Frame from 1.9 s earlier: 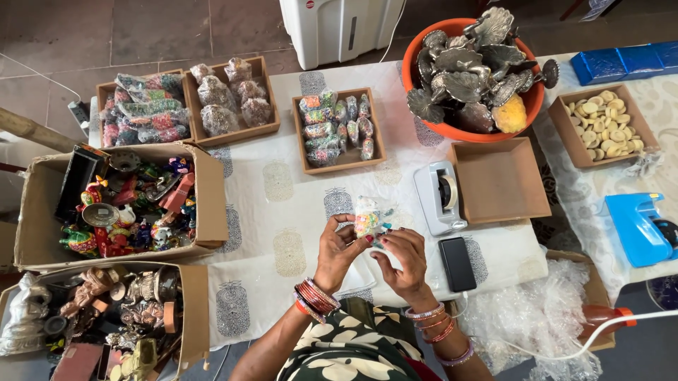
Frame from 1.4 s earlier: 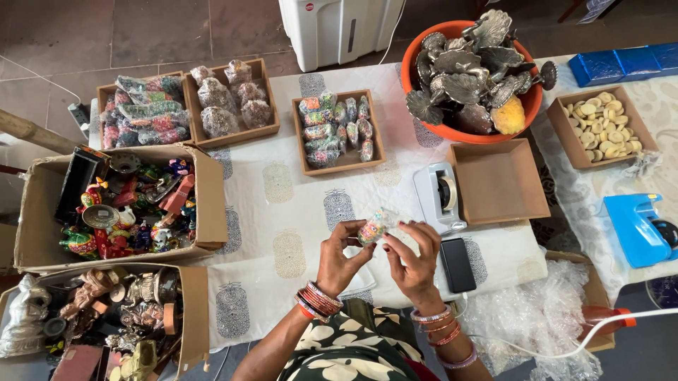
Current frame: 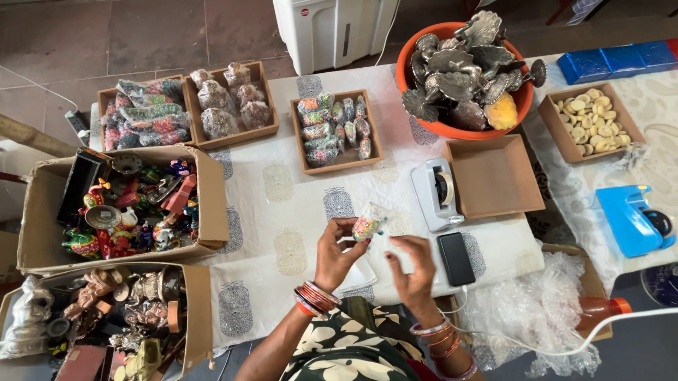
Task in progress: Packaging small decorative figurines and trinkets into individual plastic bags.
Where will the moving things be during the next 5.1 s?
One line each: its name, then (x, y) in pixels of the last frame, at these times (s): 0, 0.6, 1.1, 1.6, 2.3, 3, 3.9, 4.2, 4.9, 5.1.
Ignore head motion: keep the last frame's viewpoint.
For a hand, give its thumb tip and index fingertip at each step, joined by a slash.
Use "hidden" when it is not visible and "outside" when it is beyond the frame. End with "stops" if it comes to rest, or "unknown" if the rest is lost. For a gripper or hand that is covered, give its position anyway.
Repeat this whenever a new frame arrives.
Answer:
colorful figurine in clear plastic bag: (367, 224) (337, 246) (341, 229) (356, 177) (354, 151) (359, 158) (351, 157) stops
left hand: (367, 242)/(359, 222) (338, 263)/(329, 235) (340, 253)/(342, 226) (345, 219)/(337, 202) (344, 171)/(345, 163) (362, 179)/(358, 170) (362, 180)/(356, 183) (364, 178)/(357, 182) (323, 240)/(322, 229) (307, 267)/(306, 260)
right hand: (392, 249)/(397, 238) (343, 264)/(346, 251) (345, 246)/(351, 240) (361, 186)/(359, 177) (369, 157)/(357, 144) (374, 157)/(357, 154) (355, 156)/(354, 158) (359, 157)/(352, 158) (392, 147)/(386, 139) (377, 150)/(379, 143)

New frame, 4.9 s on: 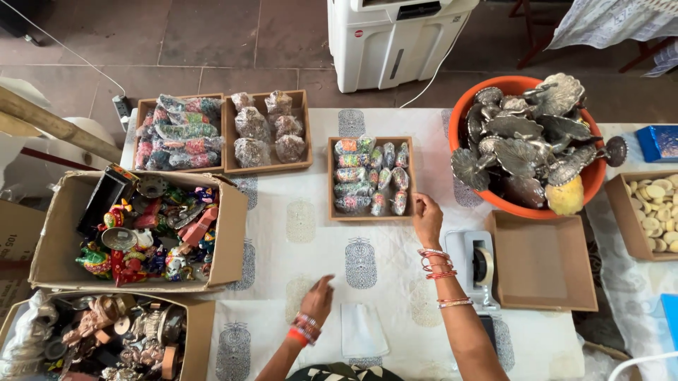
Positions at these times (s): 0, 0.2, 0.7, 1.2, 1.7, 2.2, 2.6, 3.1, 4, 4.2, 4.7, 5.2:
left hand: (331, 288)/(331, 275) (309, 314)/(309, 306) (311, 329)/(309, 321) (311, 328)/(308, 321) (311, 323)/(306, 316) (313, 319)/(308, 317) (296, 310)/(294, 301) (277, 293)/(258, 279) (278, 298)/(260, 284) stops
right hand: (420, 202)/(415, 192) (403, 204)/(406, 195) (391, 206)/(395, 194) (387, 200)/(396, 191) (465, 240)/(511, 238) (388, 311)/(423, 284) (341, 328)/(340, 301) (353, 320)/(351, 295) (401, 206)/(405, 199) (402, 202)/(405, 205) (400, 200)/(403, 201) (329, 272)/(338, 243)

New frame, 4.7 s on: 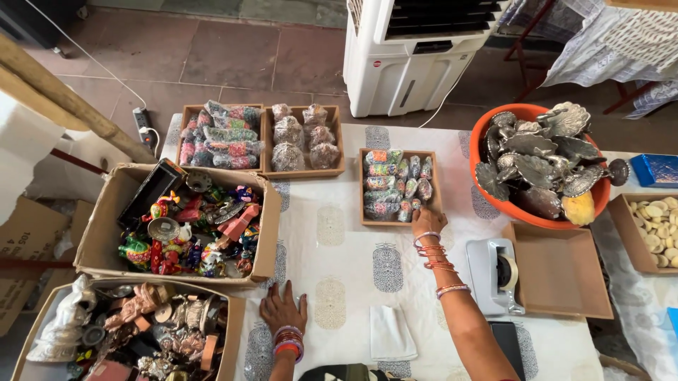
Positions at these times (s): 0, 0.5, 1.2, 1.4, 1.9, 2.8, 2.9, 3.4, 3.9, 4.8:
green painted bird figurine: (136, 252) (136, 252) (136, 252) (136, 252) (136, 252) (136, 252) (136, 252) (136, 252) (125, 245) (104, 233)
left hand: (303, 296)/(286, 281) (301, 295)/(285, 281) (153, 294)/(149, 289) (154, 283)/(148, 281) (190, 247)/(189, 248) (185, 241)/(192, 225) (175, 222)/(192, 222) (204, 230)/(214, 228) (153, 231)/(156, 221) (117, 230)/(94, 226)
right hand: (416, 210)/(419, 212) (355, 269)/(365, 240) (344, 319)/(335, 297) stops

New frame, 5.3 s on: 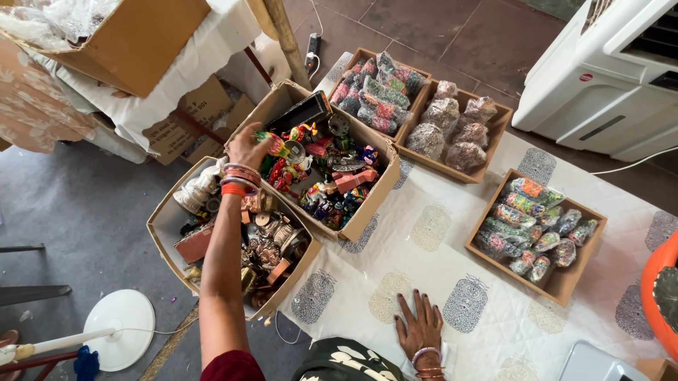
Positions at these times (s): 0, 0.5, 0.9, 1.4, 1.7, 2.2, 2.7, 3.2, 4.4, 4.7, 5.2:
green painted bird figurine: (271, 144) (285, 163) (295, 178) (308, 196) stops
red and yellow bird figurine: (301, 132) (301, 132) (301, 132) (302, 140) (276, 128) (253, 133) stops
white painted elephant figurine: hidden hidden hidden hidden (301, 164) (301, 164) (301, 164) (275, 140) (266, 149) stops
left hand: (272, 139)/(260, 123) (319, 194)/(324, 172) (300, 160)/(302, 127) (302, 161)/(303, 157) (267, 141)/(265, 142) (253, 161)/(251, 152) (295, 169)/(306, 143) (267, 149)/(268, 140) (272, 152)/(272, 140) (299, 170)/(299, 165) (304, 173)/(305, 162)

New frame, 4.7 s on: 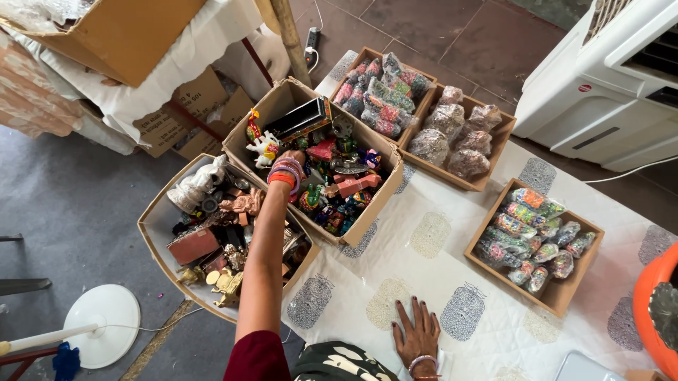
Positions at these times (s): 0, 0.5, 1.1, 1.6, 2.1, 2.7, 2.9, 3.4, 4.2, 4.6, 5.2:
left hand: (300, 168)/(299, 162) (305, 170)/(305, 159) (297, 171)/(288, 154) (299, 165)/(298, 158) (307, 159)/(318, 144) (299, 178)/(294, 169) (309, 167)/(307, 161) (322, 154)/(314, 144) (312, 171)/(311, 159) (310, 158)/(307, 145) (293, 170)/(292, 151)

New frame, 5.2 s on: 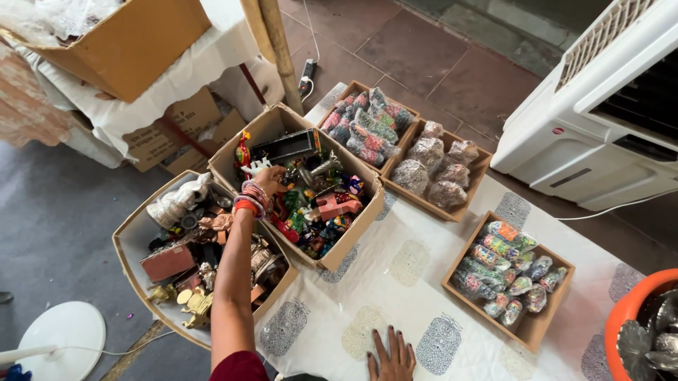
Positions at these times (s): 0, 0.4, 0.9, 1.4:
long black box with gold trim: (286, 146) (286, 146) (292, 146) (245, 125)
left hand: (285, 190)/(285, 171) (282, 201)/(299, 201) (299, 163)/(306, 122) (264, 141)/(245, 108)

